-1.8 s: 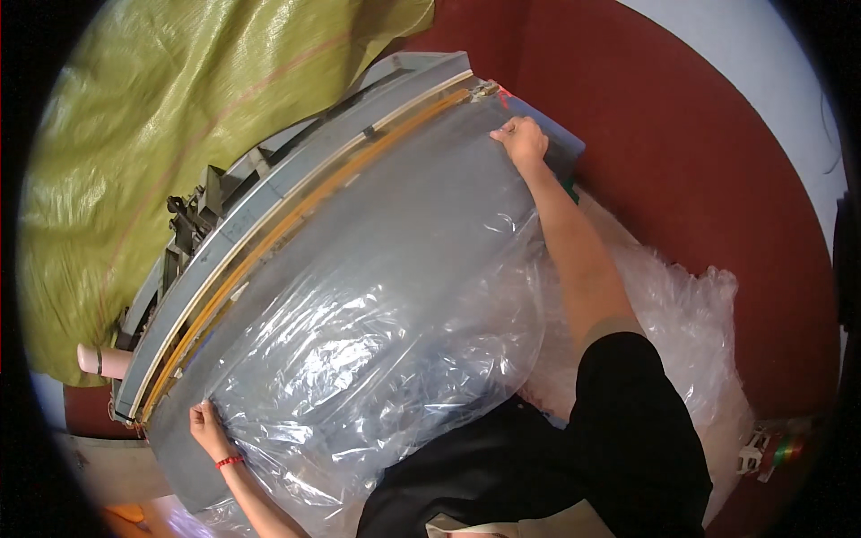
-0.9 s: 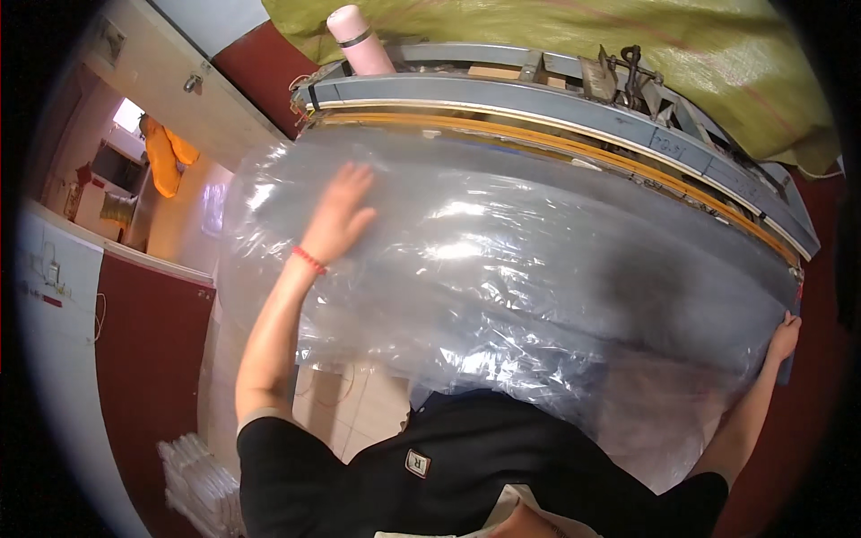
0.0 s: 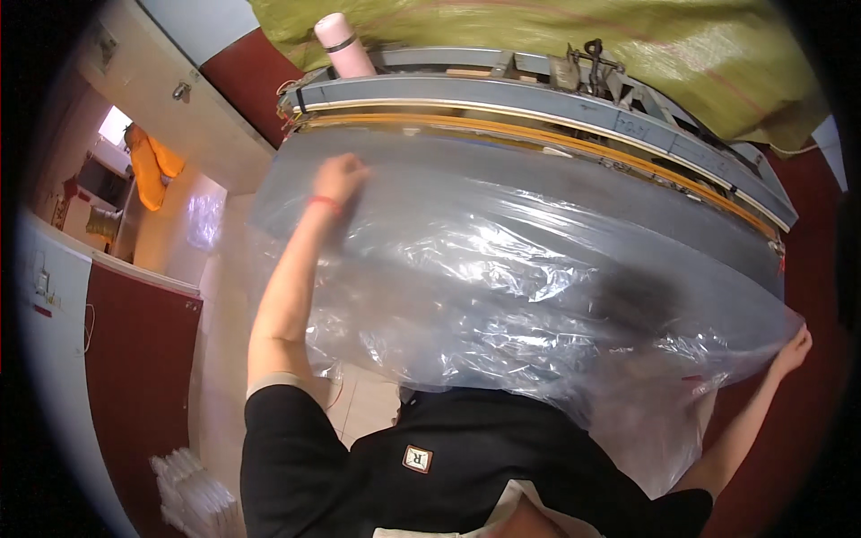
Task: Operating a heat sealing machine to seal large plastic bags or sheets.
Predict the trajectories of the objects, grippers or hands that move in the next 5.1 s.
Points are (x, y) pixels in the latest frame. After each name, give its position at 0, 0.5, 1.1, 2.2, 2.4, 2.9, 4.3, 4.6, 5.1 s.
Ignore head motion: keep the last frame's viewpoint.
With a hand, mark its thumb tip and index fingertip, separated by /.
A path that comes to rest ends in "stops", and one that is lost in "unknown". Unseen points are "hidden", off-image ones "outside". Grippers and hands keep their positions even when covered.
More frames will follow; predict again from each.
large clear plastic sheet: (525, 296) (564, 260) (578, 258) (482, 275) (461, 282) (490, 295) (492, 302) (507, 296) (516, 293)
left hand: (364, 170)/(360, 167) (327, 130)/(329, 134) (319, 125)/(323, 126) (321, 172)/(322, 170) (321, 178)/(311, 161) (406, 192)/(400, 187) (296, 204)/(296, 204) (351, 182)/(346, 176) (362, 183)/(362, 170)
right hand: (804, 327)/(806, 327) (773, 244)/(772, 250) (778, 234)/(777, 238) (617, 147)/(626, 120) (420, 168)/(429, 153) (522, 172)/(528, 172) (782, 300)/(783, 303) (797, 329)/(796, 328) (805, 353)/(805, 350)

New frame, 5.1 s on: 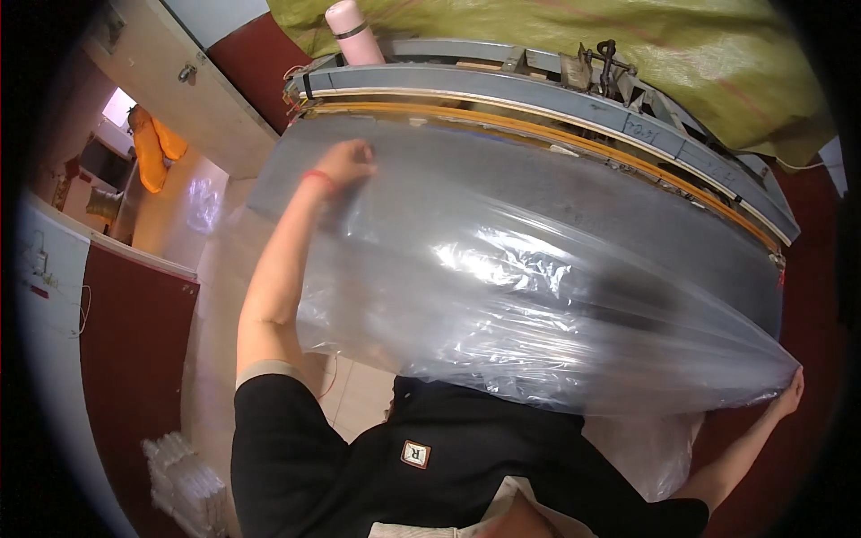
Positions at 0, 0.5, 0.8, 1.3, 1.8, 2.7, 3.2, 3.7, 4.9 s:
large clear plastic sheet: (518, 289) (572, 271) (574, 260) (580, 262) (555, 263) (486, 300) (511, 341) (544, 278) (656, 340)
left hand: (369, 170)/(370, 157) (327, 109)/(328, 117) (338, 104)/(335, 114) (320, 111)/(321, 116) (328, 132)/(330, 129) (353, 303)/(355, 303) (278, 266)/(279, 263) (304, 144)/(290, 133) (644, 298)/(658, 293)
right hand: (800, 369)/(800, 367) (794, 284)/(791, 286) (774, 248)/(772, 255) (789, 255)/(787, 258) (795, 297)/(795, 298) (616, 193)/(619, 197) (799, 374)/(797, 378) (777, 317)/(777, 324) (780, 310)/(778, 311)

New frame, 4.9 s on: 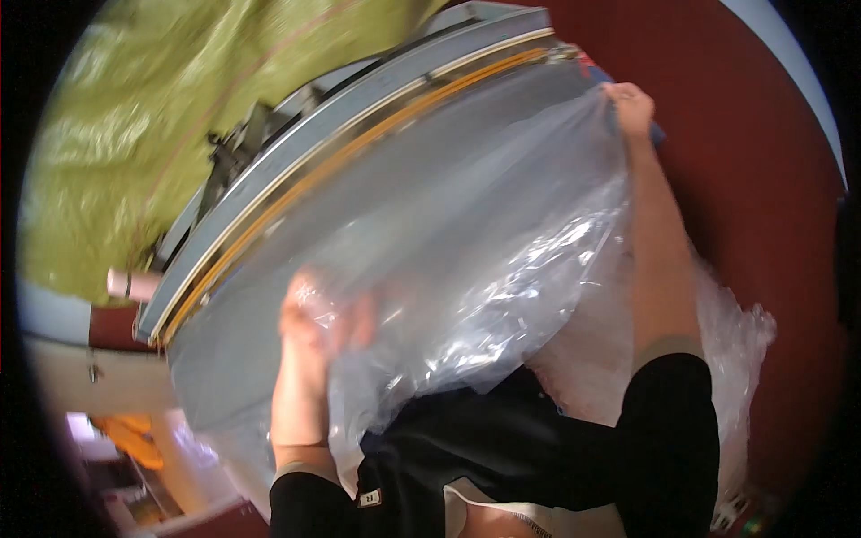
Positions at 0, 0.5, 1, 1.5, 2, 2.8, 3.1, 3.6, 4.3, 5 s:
large clear plastic sheet: (457, 289) (335, 342) (358, 332) (370, 328) (348, 328) (367, 276) (360, 287) (349, 322) (300, 408) (321, 394)
left hand: (315, 334)/(330, 311) (168, 397)/(158, 386) (259, 354)/(236, 331) (226, 306)/(214, 302) (149, 325)/(154, 324) (178, 314)/(183, 316) (170, 326)/(180, 324) (194, 326)/(200, 339) (220, 350)/(222, 346) (259, 404)/(263, 400)
right hand: (612, 87)/(613, 90) (616, 85)/(622, 87) (622, 85)/(626, 87) (671, 83)/(667, 83) (637, 87)/(636, 87) (534, 54)/(539, 58) (539, 51)/(543, 50) (651, 85)/(656, 89) (236, 344)/(235, 334) (295, 239)/(292, 241)

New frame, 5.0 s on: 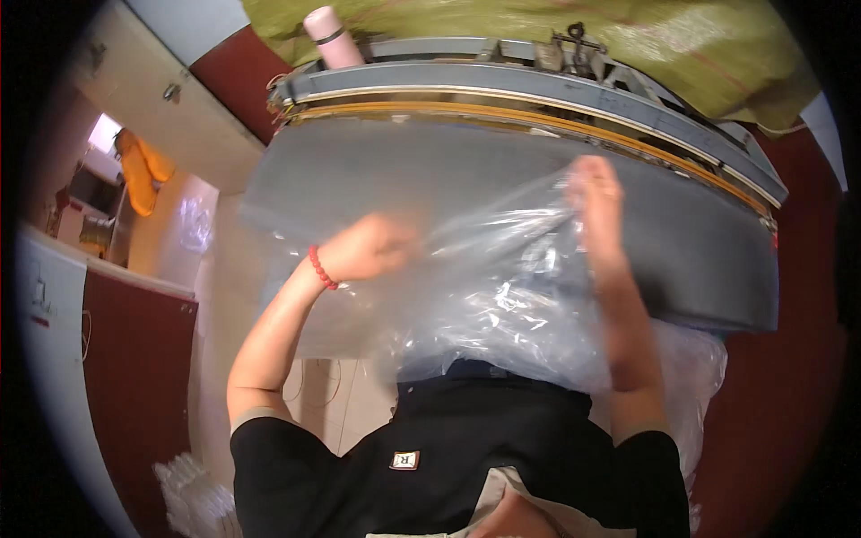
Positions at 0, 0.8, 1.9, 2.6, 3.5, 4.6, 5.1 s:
large clear plastic sheet: (491, 296) (478, 244) (623, 302) (548, 291) (504, 260) (542, 247) (557, 234)
left hand: (406, 253)/(411, 253) (281, 156)/(255, 147) (740, 290)/(736, 287) (325, 310)/(335, 302) (376, 191)/(374, 163) (348, 112)/(355, 116) (346, 107)/(344, 114)
right hand: (586, 166)/(580, 164) (778, 272)/(779, 277) (772, 259)/(769, 263) (774, 260)/(774, 260) (777, 268)/(777, 270) (797, 245)/(789, 245) (748, 200)/(747, 207)

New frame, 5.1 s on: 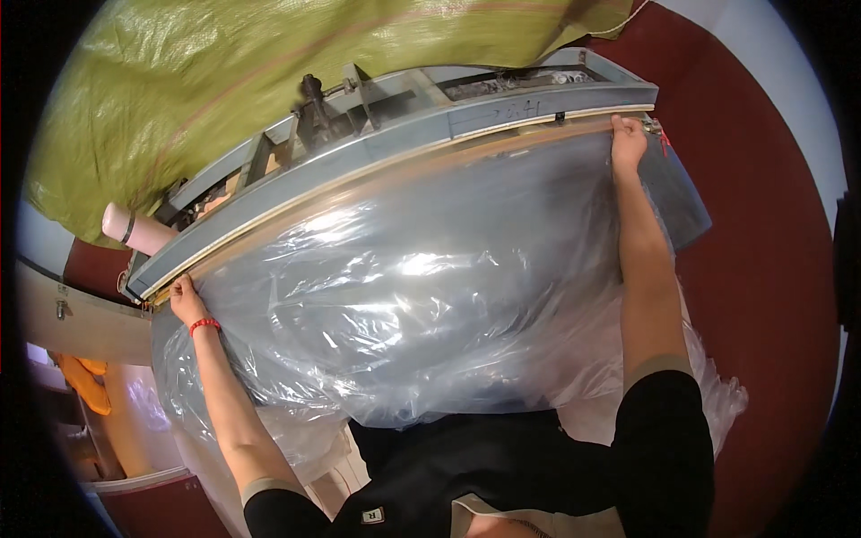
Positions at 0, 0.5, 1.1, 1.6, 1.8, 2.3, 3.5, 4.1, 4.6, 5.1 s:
large clear plastic sheet: (417, 296) (420, 298) (428, 303) (419, 301) (421, 291) (418, 287) (343, 366) (352, 370) (370, 356) (385, 344)
left hand: (183, 272)/(186, 280) (169, 286)/(174, 284) (167, 309)/(169, 307) (189, 289)/(192, 291) (183, 275)/(186, 281) (177, 281)/(184, 286) (175, 348)/(174, 343) (169, 337)/(172, 332) (157, 314)/(165, 317) (162, 308)/(168, 310)
right hand: (615, 117)/(618, 124) (631, 116)/(628, 119) (644, 131)/(648, 123) (620, 131)/(620, 138) (618, 117)/(618, 122) (632, 119)/(633, 121) (354, 291)/(326, 239) (353, 242)/(359, 236) (448, 185)/(455, 186) (505, 174)/(512, 172)

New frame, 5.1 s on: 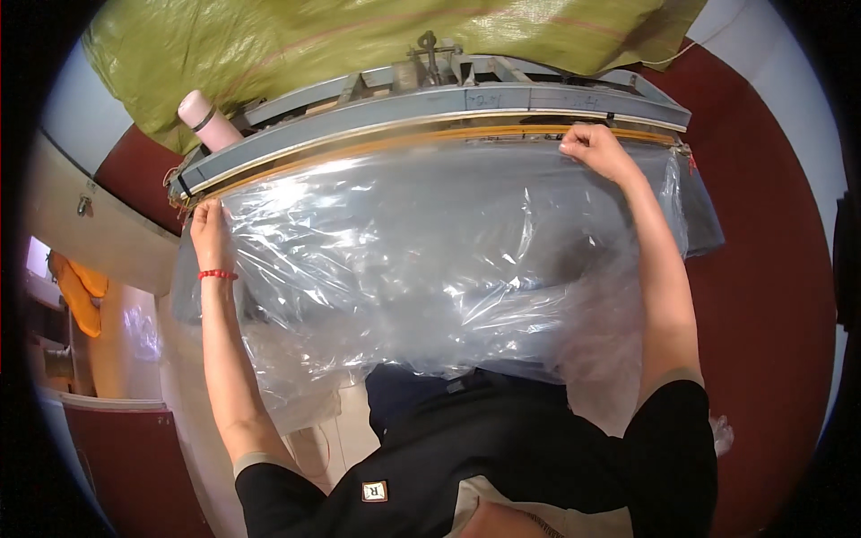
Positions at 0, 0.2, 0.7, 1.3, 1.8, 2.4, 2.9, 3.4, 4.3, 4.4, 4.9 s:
large clear plastic sheet: (437, 269) (441, 260) (431, 261) (429, 248) (443, 251) (459, 265) (457, 257) (447, 247) (454, 247) (448, 250) (430, 284)
left hand: (215, 200)/(220, 204) (221, 199)/(226, 204) (249, 186)/(252, 192) (257, 176)/(260, 181) (248, 188)/(247, 181) (214, 212)/(211, 202) (210, 204)/(214, 206) (241, 183)/(244, 186) (233, 188)/(235, 190) (238, 189)/(236, 190) (225, 217)/(221, 216)
right hand: (562, 151)/(566, 151) (562, 135)/(567, 140) (580, 135)/(585, 137) (586, 128)/(593, 134) (617, 140)/(616, 134) (654, 174)/(656, 169) (682, 151)/(680, 151) (658, 142)/(658, 144) (658, 139)/(659, 138) (668, 148)/(671, 146) (650, 152)/(656, 138)

